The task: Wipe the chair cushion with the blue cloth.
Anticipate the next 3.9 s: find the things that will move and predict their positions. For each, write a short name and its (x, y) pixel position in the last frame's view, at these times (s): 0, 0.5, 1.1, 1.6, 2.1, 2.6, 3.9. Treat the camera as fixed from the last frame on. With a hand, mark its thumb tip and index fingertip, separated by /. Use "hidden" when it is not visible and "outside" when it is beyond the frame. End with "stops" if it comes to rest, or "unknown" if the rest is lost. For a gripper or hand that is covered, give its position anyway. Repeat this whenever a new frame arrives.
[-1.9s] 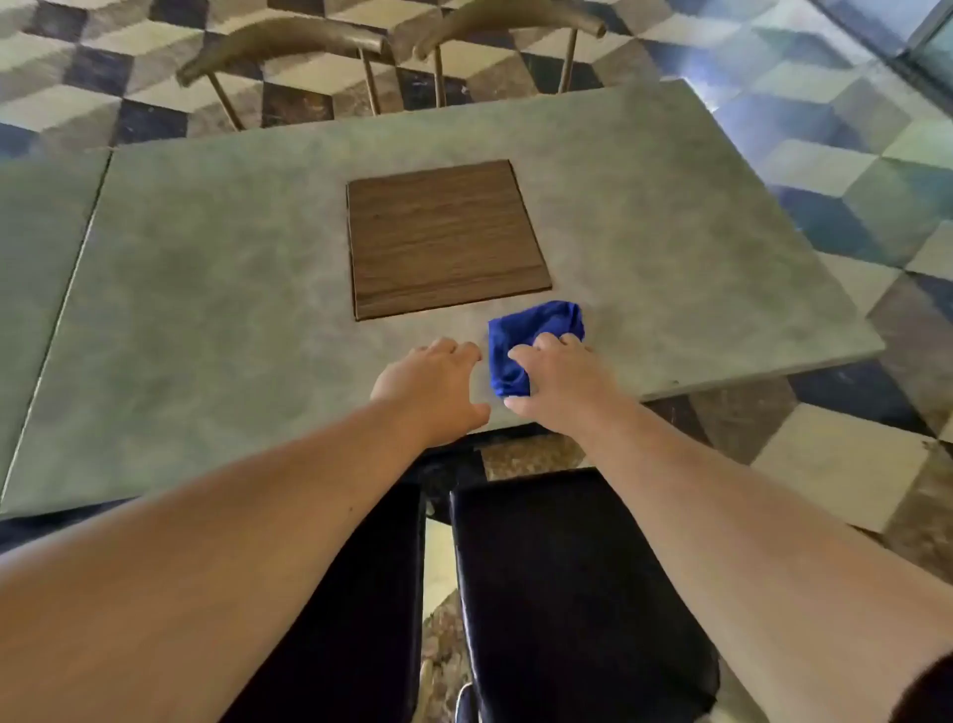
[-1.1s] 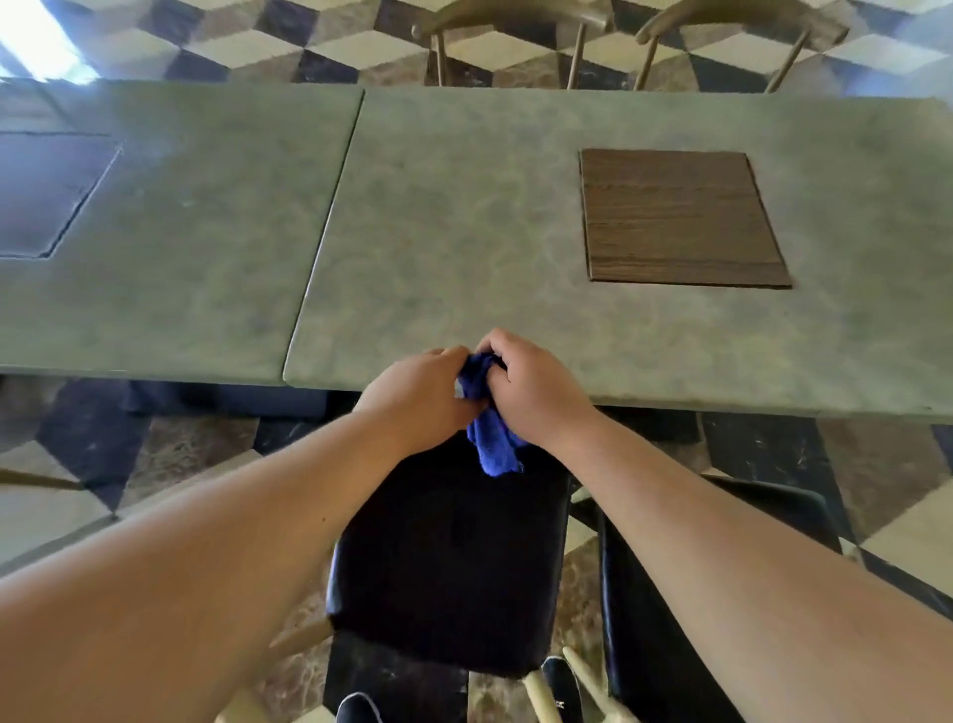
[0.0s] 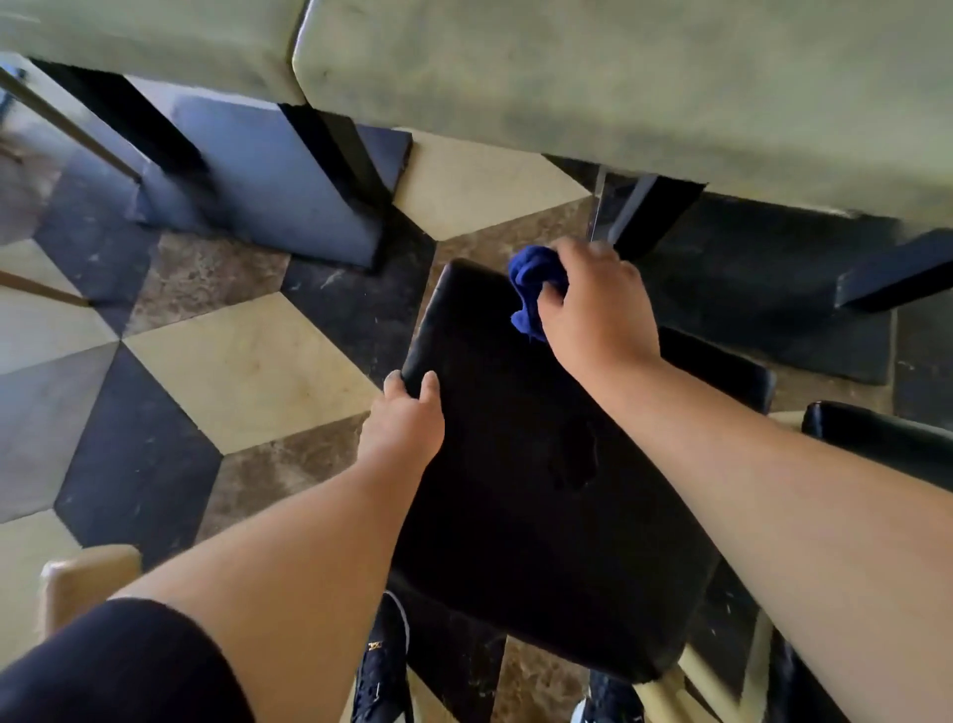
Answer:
blue cloth: (535, 288) (435, 278) (448, 294) (483, 333) (517, 364) (555, 392) (625, 402)
left hand: (426, 369)/(398, 372) (411, 377)/(398, 368) (409, 378)/(399, 366) (410, 380)/(399, 372) (411, 381)/(398, 375) (410, 381)/(400, 381) (423, 380)/(394, 360)
right hand: (555, 278)/(555, 263) (454, 275)/(456, 265) (475, 296)/(469, 283) (503, 343)/(498, 329) (530, 371)/(526, 357) (579, 390)/(559, 379) (651, 412)/(637, 393)

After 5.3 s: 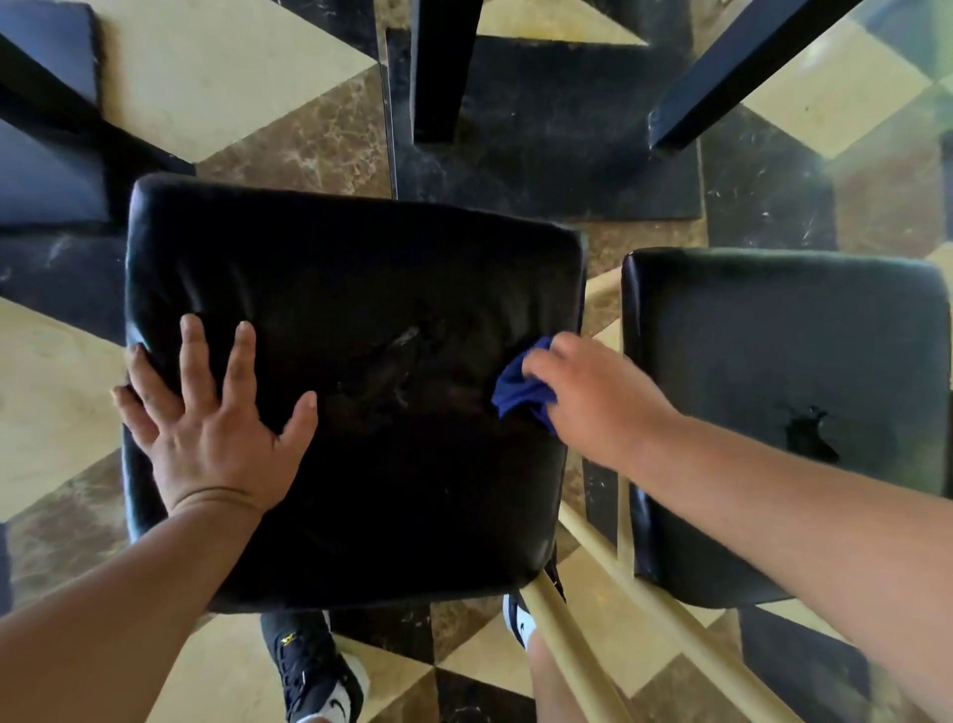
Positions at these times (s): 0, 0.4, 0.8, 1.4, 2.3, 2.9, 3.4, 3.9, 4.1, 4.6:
blue cloth: (523, 388) (498, 472) (416, 452) (362, 513) (349, 317) (322, 451) (274, 540) (174, 551) (131, 482) (286, 598)
left hand: (304, 392)/(227, 328) (304, 393)/(229, 329) (305, 393)/(231, 329) (277, 392)/(231, 330) (267, 393)/(236, 331) (243, 394)/(226, 331) (181, 399)/(194, 275) (194, 381)/(204, 272) (193, 371)/(203, 269) (179, 376)/(194, 275)
right hand: (549, 398)/(534, 376) (528, 495)/(510, 471) (447, 465)/(433, 450) (388, 504)/(377, 498) (367, 289)/(347, 282) (342, 427)/(323, 425) (319, 517)/(292, 522) (215, 543)/(199, 538) (169, 465)/(148, 450) (311, 609)/(291, 611)

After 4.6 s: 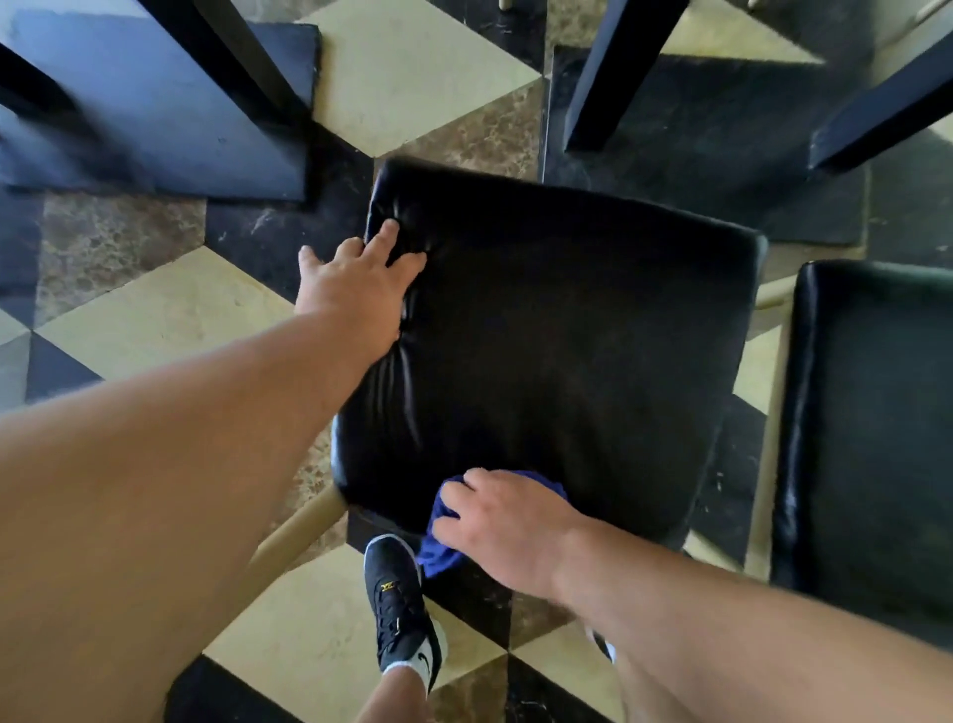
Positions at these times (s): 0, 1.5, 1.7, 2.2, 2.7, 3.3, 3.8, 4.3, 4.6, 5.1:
blue cloth: (454, 522) (655, 472) (652, 368) (553, 319) (568, 311) (626, 337) (653, 329) (683, 363) (661, 461) (510, 265)
left hand: (390, 320)/(418, 237) (463, 367)/(420, 316) (464, 366)/(421, 315) (463, 367)/(420, 317) (457, 367)/(423, 318) (455, 367)/(419, 318) (455, 371)/(416, 321) (453, 368)/(415, 318) (455, 370)/(417, 321) (438, 346)/(422, 312)
right hand: (475, 536)/(457, 534) (684, 461)/(658, 453) (639, 312)/(657, 323) (521, 365)/(519, 319) (558, 279)/(547, 277) (613, 315)/(604, 311) (649, 298)/(634, 294) (680, 339)/(665, 337) (660, 481)/(657, 478) (497, 245)/(498, 211)

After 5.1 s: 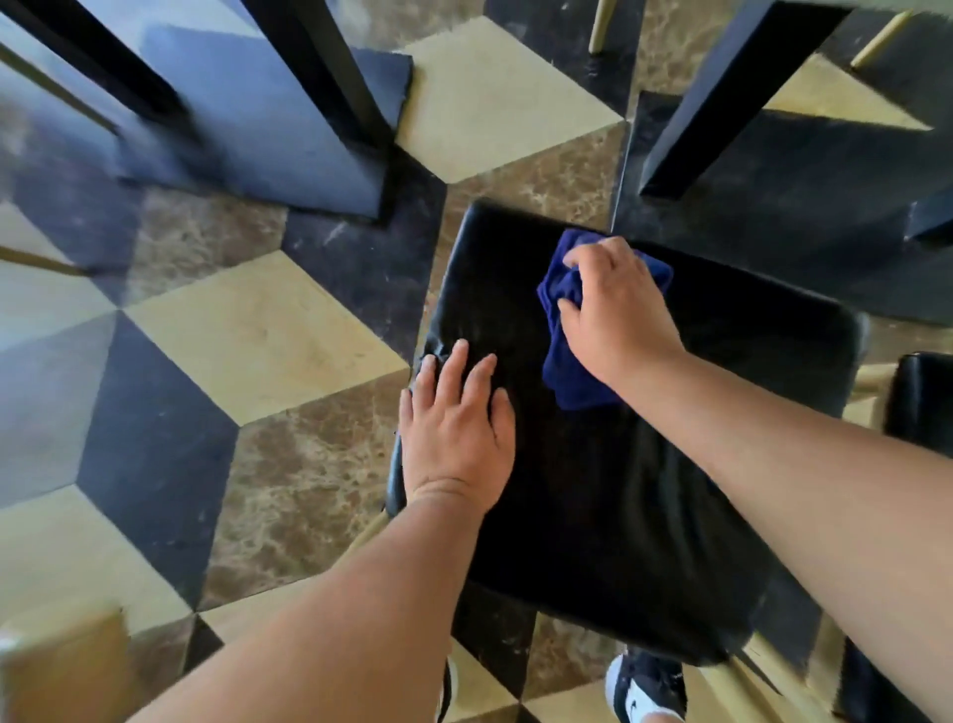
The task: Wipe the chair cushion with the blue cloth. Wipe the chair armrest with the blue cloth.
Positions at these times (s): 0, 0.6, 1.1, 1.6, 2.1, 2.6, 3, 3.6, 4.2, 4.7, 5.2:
blue cloth: (581, 318) (463, 502) (605, 322) (621, 397) (397, 537) (277, 649) outside outside outside outside outside
left hand: (499, 390)/(484, 351) (416, 349)/(409, 343) (441, 373)/(397, 353) (447, 371)/(405, 350) (322, 545)/(332, 522) outside/(262, 696) outside (71, 613)/(94, 613) outside outside outside
right hand: (570, 296)/(575, 263) (438, 575)/(424, 577) (601, 307)/(588, 305) (627, 411)/(612, 382) (425, 548)/(403, 521) (276, 645)/(236, 628) outside outside outside outside outside

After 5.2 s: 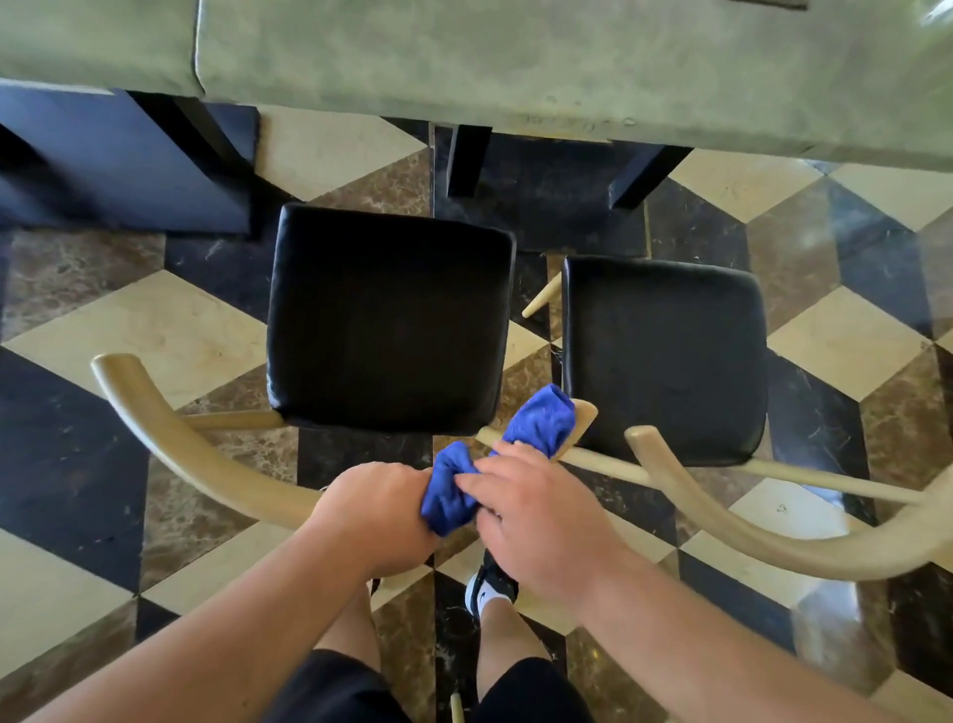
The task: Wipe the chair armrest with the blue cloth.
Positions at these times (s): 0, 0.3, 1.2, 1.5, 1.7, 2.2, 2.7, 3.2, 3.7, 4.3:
blue cloth: (494, 462) (492, 438) (499, 460) (515, 408) (661, 373) (650, 461) (641, 459) (687, 487) (701, 484) (634, 469)
left hand: (435, 509)/(412, 513) (440, 517)/(441, 498) (436, 519)/(440, 498) (443, 521)/(458, 482) (446, 521)/(453, 496) (450, 521)/(454, 503) (555, 489)/(535, 409) (726, 460)/(693, 408) (689, 417)/(671, 405) (686, 416)/(691, 453)
right hand: (491, 507)/(466, 486) (508, 447)/(519, 448) (501, 445)/(508, 449) (567, 421)/(571, 442) (715, 411)/(694, 409) (673, 489)/(701, 469) (657, 489)/(684, 434) (703, 470)/(689, 447) (678, 465)/(696, 486) (616, 448)/(623, 462)

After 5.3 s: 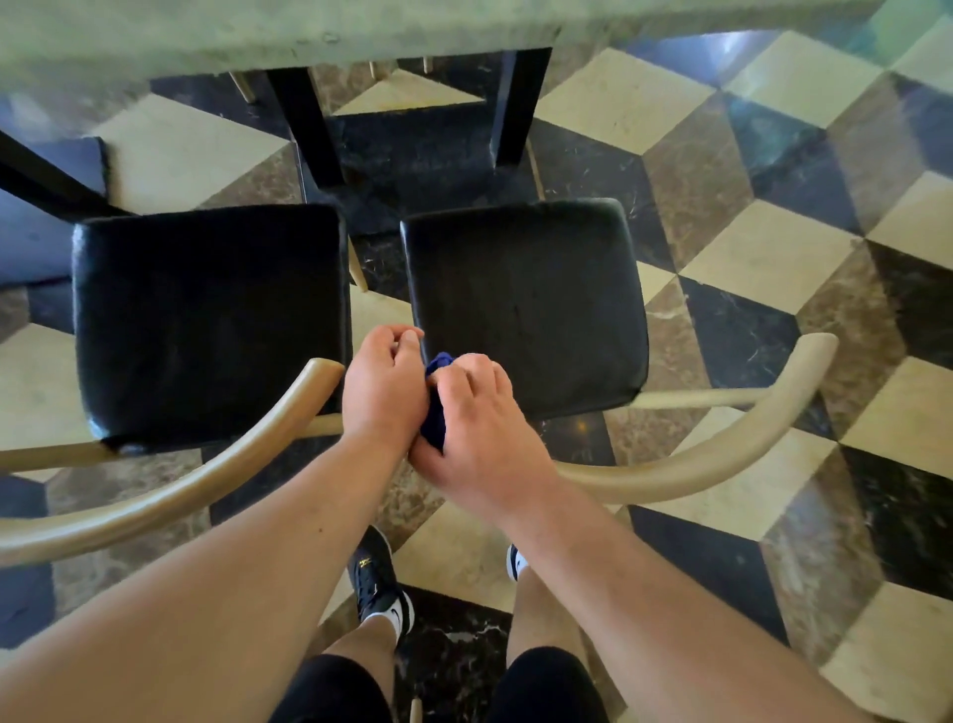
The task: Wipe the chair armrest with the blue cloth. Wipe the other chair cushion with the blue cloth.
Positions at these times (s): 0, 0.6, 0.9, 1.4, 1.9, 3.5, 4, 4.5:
blue cloth: (436, 395) (540, 468) (596, 475) (726, 432) (721, 434) hidden (658, 331) (506, 178)
left hand: (404, 329)/(418, 330) (403, 324)/(407, 322) (540, 416)/(528, 452) (552, 429)/(532, 455) (761, 487)/(685, 460) (690, 485)/(683, 460) (619, 343)/(571, 355) (415, 306)/(403, 327)
right hand: (415, 438)/(432, 389) (539, 504)/(539, 462) (603, 502)/(594, 474) (718, 464)/(719, 439) (722, 470)/(717, 435) unknown

